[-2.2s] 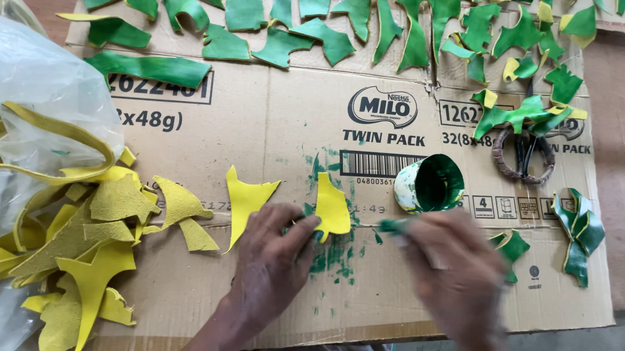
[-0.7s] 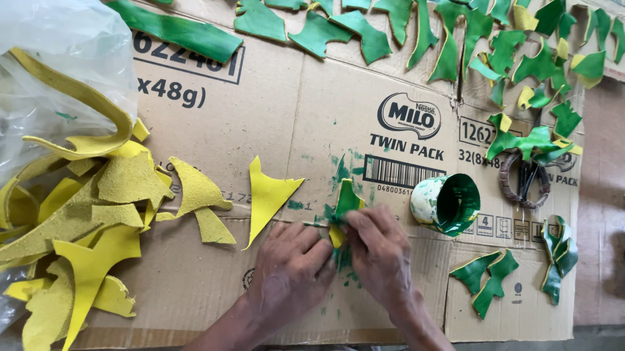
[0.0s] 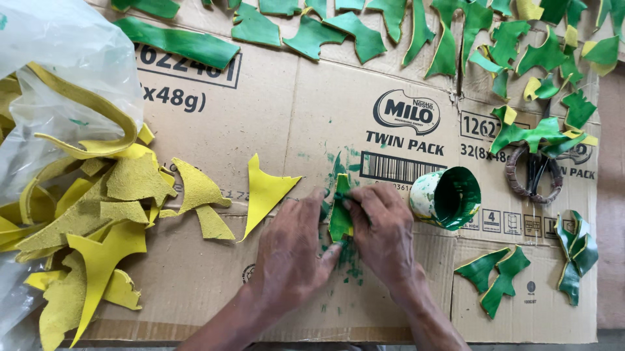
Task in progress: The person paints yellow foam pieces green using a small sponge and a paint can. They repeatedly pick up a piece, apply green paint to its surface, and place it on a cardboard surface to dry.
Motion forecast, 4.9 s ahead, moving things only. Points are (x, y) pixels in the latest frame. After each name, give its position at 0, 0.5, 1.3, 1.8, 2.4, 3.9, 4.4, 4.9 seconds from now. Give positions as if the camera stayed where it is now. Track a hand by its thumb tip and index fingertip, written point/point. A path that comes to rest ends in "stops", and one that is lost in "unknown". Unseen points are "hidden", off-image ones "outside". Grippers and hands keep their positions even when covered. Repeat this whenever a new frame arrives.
small paint-soaked sponge: (345, 198) (355, 211) (353, 228) (341, 225) (343, 230) (361, 192) (351, 150) (349, 207)
left hand: (336, 250)/(320, 191) (324, 249)/(320, 205) (324, 247)/(316, 205) (322, 248)/(322, 208) (322, 252)/(320, 210) (310, 268)/(315, 238) stops
right hand: (348, 202)/(351, 194) (362, 219)/(362, 211) (357, 226)/(360, 218) (345, 231)/(347, 221) (361, 239)/(355, 225) (365, 198)/(372, 191) (355, 158)/(357, 152) (355, 201)/(358, 195)

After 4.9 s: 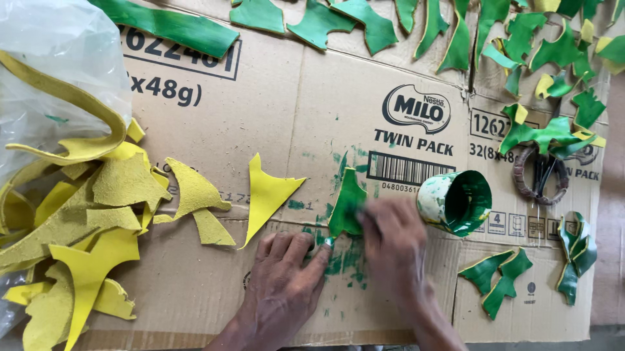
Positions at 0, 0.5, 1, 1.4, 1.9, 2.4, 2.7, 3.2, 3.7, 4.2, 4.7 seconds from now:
small paint-soaked sponge: (357, 211) (365, 209) (342, 228) (390, 139) (374, 211) (361, 234) (352, 217) (396, 158) (457, 258) (533, 258) (522, 259)
notched oblong foam piece: (348, 206) (350, 204) (341, 198) (329, 172) (348, 209) (349, 212) (346, 202) (349, 208) (373, 172) (478, 110) (472, 98)
left hand: (320, 273)/(327, 244) (319, 274)/(328, 244) (321, 275)/(329, 243) (315, 255)/(314, 217) (323, 190)/(362, 148) (338, 244)/(347, 154) (339, 244)/(337, 152) (341, 250)/(355, 158) (376, 207)/(415, 120) (482, 127)/(534, 66) (482, 123)/(531, 66)
right hand: (364, 204)/(369, 199) (368, 205)/(371, 199) (348, 224)/(348, 217) (394, 146)/(402, 138) (379, 217)/(383, 205) (367, 241)/(368, 226) (357, 220)/(355, 209) (399, 164)/(409, 160) (454, 263)/(485, 251) (531, 261)/(563, 255) (527, 260)/(552, 257)

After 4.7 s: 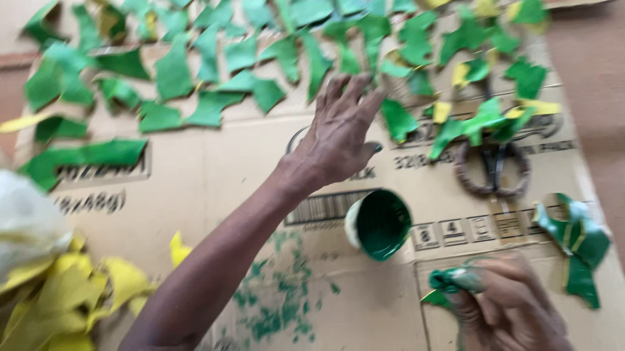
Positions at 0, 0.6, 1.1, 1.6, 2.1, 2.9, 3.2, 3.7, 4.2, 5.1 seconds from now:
small paint-soaked sponge: (442, 281) (318, 314) (315, 304) (294, 307) (329, 291) (305, 288) (305, 289) (313, 291) (313, 295) (323, 299)
triangular foam piece: (180, 251) (182, 264) (233, 283) (250, 337) (247, 305) (252, 300) (257, 302) (257, 304) (231, 317) (280, 300)
left hand: (373, 149)/(384, 89) (160, 263)/(165, 230) (221, 288)/(213, 264) (293, 243)/(272, 198) (248, 219)/(222, 185) (243, 281)/(243, 276) (261, 274)/(251, 270) (263, 287)/(246, 279) (227, 331)/(222, 285) (284, 290)/(285, 257)
right hand: (449, 280)/(472, 272) (325, 314)/(333, 302) (318, 307)/(328, 296) (295, 311)/(305, 298) (332, 293)/(340, 282) (309, 294)/(312, 282) (311, 293)/(314, 281) (317, 295)/(321, 284) (317, 299)/(321, 287) (329, 303)/(333, 292)

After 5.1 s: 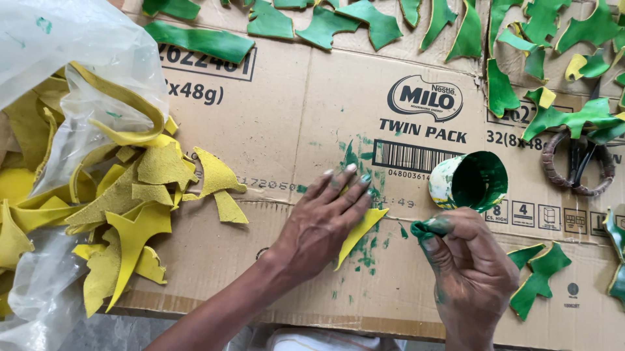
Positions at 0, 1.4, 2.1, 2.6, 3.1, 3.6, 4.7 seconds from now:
small paint-soaked sponge: (421, 230) (377, 200) (375, 180) (346, 139) (358, 163) (379, 163) (341, 152)
triangular foam piece: (358, 228) (352, 203) (355, 170) (341, 166) (340, 166) (344, 167) (336, 175)
left hand: (359, 221)/(367, 192) (340, 252)/(343, 216) (329, 217)/(338, 195) (315, 223)/(331, 199) (314, 224)/(329, 200) stops
right hand: (425, 235)/(435, 225) (380, 209)/(389, 197) (376, 191)/(382, 176) (349, 142)/(355, 131) (361, 175)/(364, 169) (380, 166)/(388, 163) (347, 157)/(350, 149)

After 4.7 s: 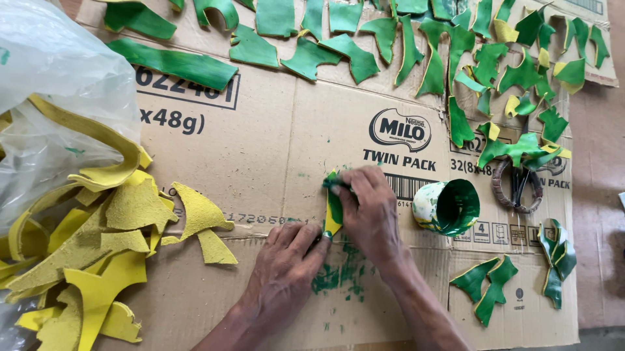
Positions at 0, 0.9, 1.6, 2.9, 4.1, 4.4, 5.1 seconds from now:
small paint-soaked sponge: (332, 182) (330, 218) (338, 226) (360, 193) (402, 254) (429, 266) (413, 270)
triangular foam piece: (334, 208) (334, 198) (343, 201) (340, 197) (367, 171) (405, 140) (432, 129)
left hand: (311, 262)/(326, 236) (314, 258)/(296, 224) (309, 255)/(298, 220) (311, 254)/(295, 221) (364, 194)/(376, 132) (399, 145)/(428, 95) (442, 148)/(454, 84)
right hand: (337, 188)/(342, 180) (335, 213)/(332, 205) (337, 233)/(341, 225) (357, 196)/(360, 192) (404, 260)/(418, 253) (428, 269)/(447, 260) (412, 272)/(427, 264)

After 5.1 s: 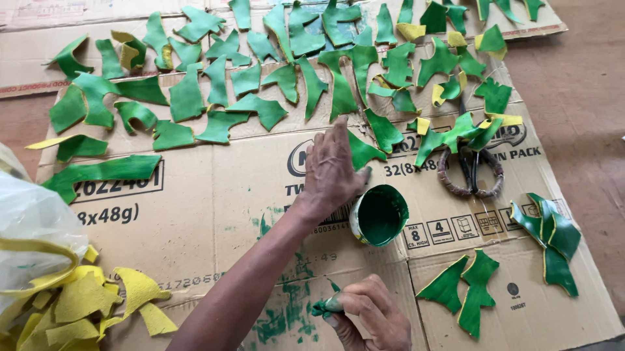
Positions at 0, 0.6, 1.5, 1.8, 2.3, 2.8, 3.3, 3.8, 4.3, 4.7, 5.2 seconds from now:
small paint-soaked sponge: (322, 308) (319, 305) (253, 320) (284, 295) (315, 284) (314, 285) (316, 289) (314, 294) (313, 294) (321, 290) (321, 288)
curved foam piece with thin tail: (138, 289) (138, 289) (99, 279) (215, 282) (250, 289) (257, 288) (239, 313) (252, 247) (274, 241) (280, 243) (266, 222)
left hand: (364, 170)/(338, 114) (351, 170)/(341, 116) (124, 302)/(114, 282) (188, 273)/(203, 272) (233, 274)/(234, 265) (254, 295)/(247, 284) (238, 327)/(243, 300) (217, 252)/(226, 235) (264, 235)/(265, 227) (279, 273)/(263, 233) (295, 265)/(270, 220)
right hand: (325, 310)/(334, 299) (324, 306)/(334, 296) (256, 322)/(263, 312) (288, 295)/(294, 288) (319, 286)/(326, 277) (322, 284)/(330, 277) (322, 290)/(330, 282) (319, 297)/(327, 287) (319, 297)/(325, 287) (325, 292)/(333, 284) (329, 290)/(337, 280)

